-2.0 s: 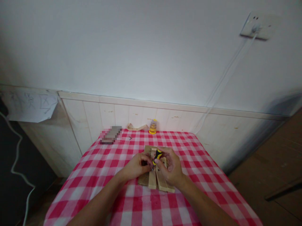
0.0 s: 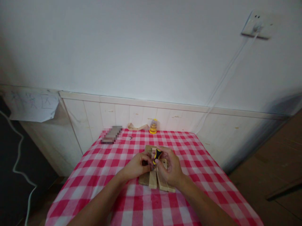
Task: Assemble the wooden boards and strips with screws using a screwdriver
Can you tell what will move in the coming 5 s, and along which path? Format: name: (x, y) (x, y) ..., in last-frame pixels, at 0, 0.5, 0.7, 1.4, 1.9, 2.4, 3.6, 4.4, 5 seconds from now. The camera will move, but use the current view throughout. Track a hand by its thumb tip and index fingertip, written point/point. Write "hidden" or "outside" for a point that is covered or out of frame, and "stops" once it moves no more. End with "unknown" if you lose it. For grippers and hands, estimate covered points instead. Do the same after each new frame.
left hand: (154, 168)/(153, 169) (154, 168)/(153, 169) (152, 173)/(152, 168) (150, 176)/(152, 167) stops

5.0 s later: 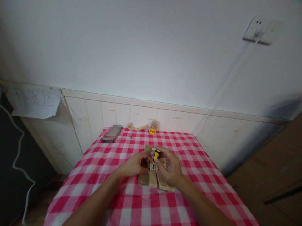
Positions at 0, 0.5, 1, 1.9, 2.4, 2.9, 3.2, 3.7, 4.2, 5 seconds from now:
yellow and black screwdriver: (156, 156) (159, 156) (159, 156) (158, 157) (168, 148) (161, 148) (160, 147) stops
left hand: (148, 174)/(151, 164) (148, 173)/(147, 163) (154, 163)/(155, 158) (155, 163)/(156, 158) (149, 163)/(154, 157) (148, 163)/(154, 159) stops
right hand: (157, 159)/(155, 147) (156, 158)/(157, 148) (160, 158)/(159, 147) (156, 159)/(157, 149) (167, 148)/(172, 139) (160, 150)/(163, 139) (159, 149)/(160, 138) (156, 150)/(158, 139) stops

